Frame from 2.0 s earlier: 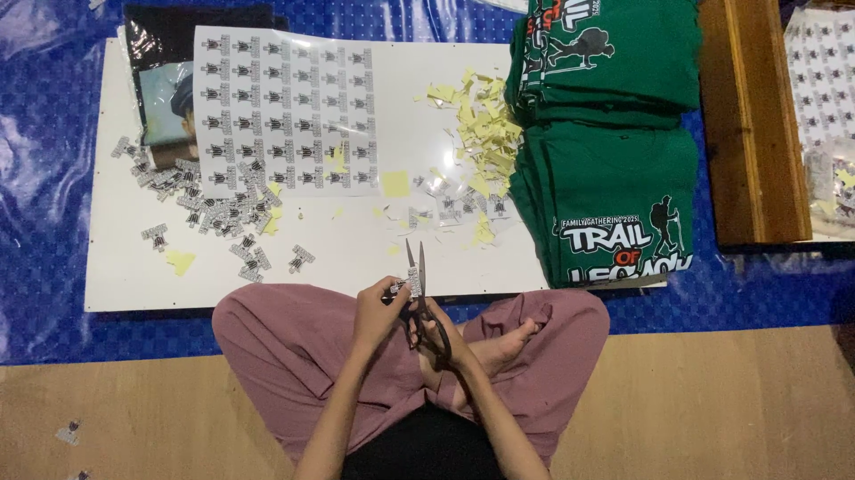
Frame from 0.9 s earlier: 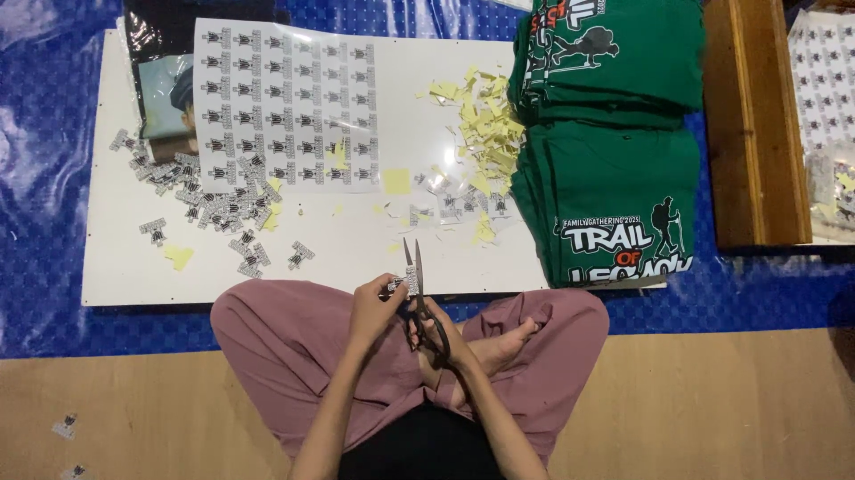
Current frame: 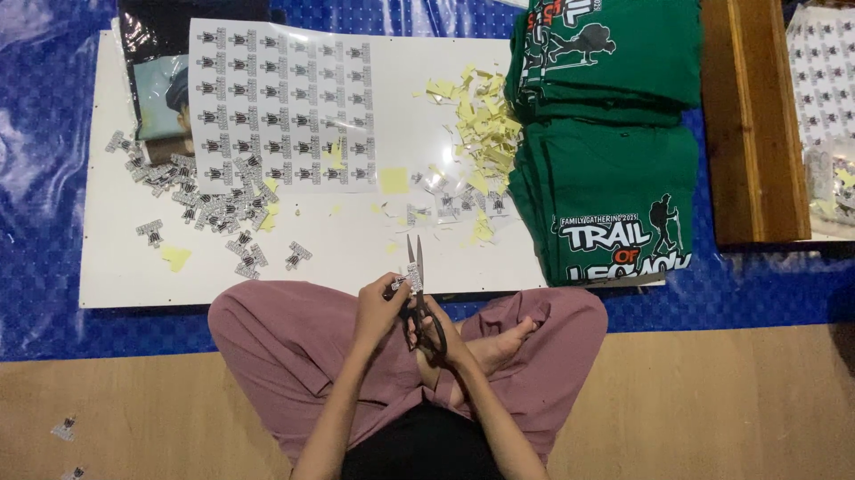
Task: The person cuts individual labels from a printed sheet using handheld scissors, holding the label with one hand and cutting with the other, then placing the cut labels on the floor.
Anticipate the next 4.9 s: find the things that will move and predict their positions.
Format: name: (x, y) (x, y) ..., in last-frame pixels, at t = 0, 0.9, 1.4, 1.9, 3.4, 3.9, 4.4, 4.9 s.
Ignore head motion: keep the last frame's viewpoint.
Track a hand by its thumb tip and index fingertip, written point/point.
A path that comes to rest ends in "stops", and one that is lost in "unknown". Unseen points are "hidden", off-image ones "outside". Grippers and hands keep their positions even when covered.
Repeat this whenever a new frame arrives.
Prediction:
small printed label: (409, 279) (407, 283) (408, 283) (405, 282) (404, 283) (394, 278) (388, 269) (405, 277)
left hand: (408, 284)/(409, 286) (406, 288)/(406, 291) (405, 288)/(405, 291) (405, 288)/(405, 291) (405, 289)/(403, 292) (391, 279)/(389, 289) (385, 269)/(385, 274) (407, 279)/(402, 281)

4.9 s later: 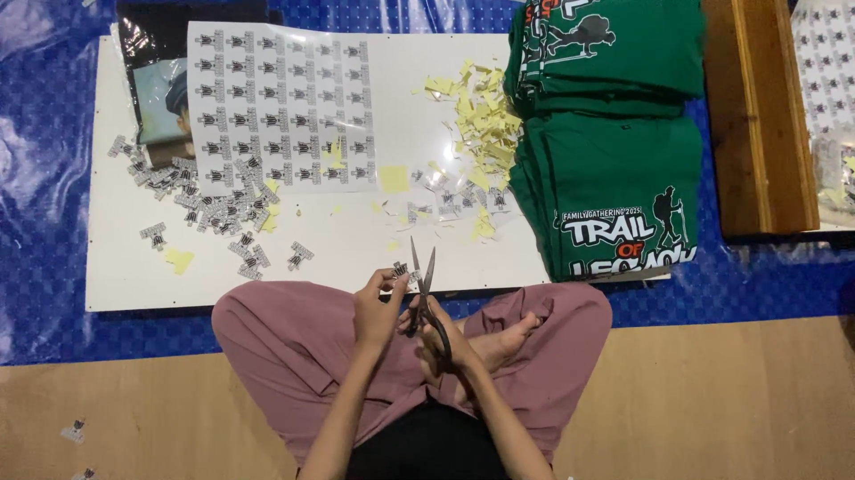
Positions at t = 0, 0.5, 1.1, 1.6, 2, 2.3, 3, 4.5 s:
left hand: (408, 277)/(404, 278) (416, 277)/(411, 280) (414, 277)/(410, 283) (411, 276)/(406, 280) (414, 275)/(410, 280) (409, 275)/(404, 280) (409, 274)/(406, 282) (401, 270)/(392, 266)
right hand: (419, 330)/(401, 310) (416, 327)/(400, 308) (431, 319)/(408, 303) (432, 322)/(407, 310) (433, 320)/(406, 304) (432, 323)/(403, 306) (431, 318)/(403, 304) (427, 323)/(404, 316)

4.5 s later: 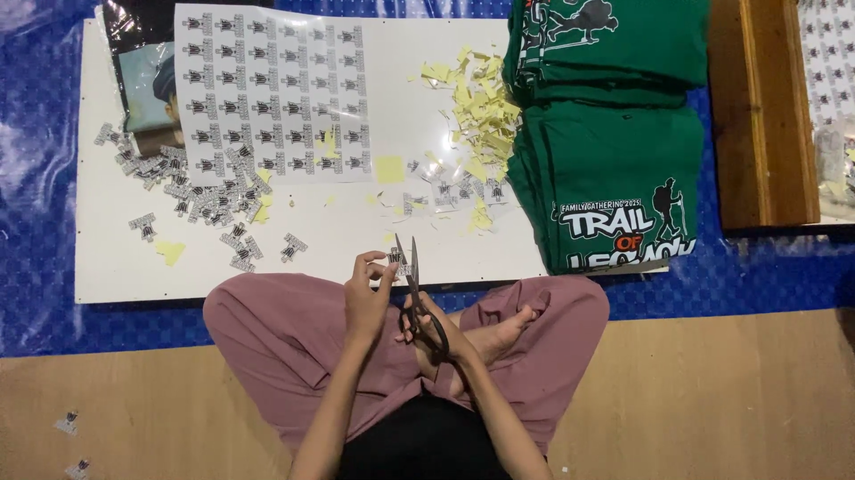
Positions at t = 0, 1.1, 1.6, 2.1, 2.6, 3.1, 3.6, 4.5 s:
left hand: (395, 264)/(386, 259) (403, 271)/(392, 261) (399, 270)/(388, 262) (400, 274)/(395, 272) (402, 271)/(401, 288) stops

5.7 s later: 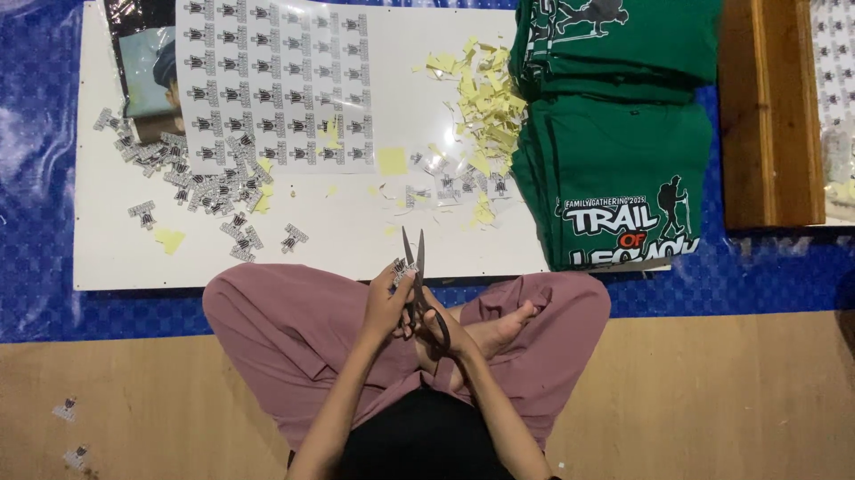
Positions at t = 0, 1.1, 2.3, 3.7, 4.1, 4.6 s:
right hand: (428, 317)/(394, 297) (428, 313)/(410, 280) (426, 308)/(417, 273) stops

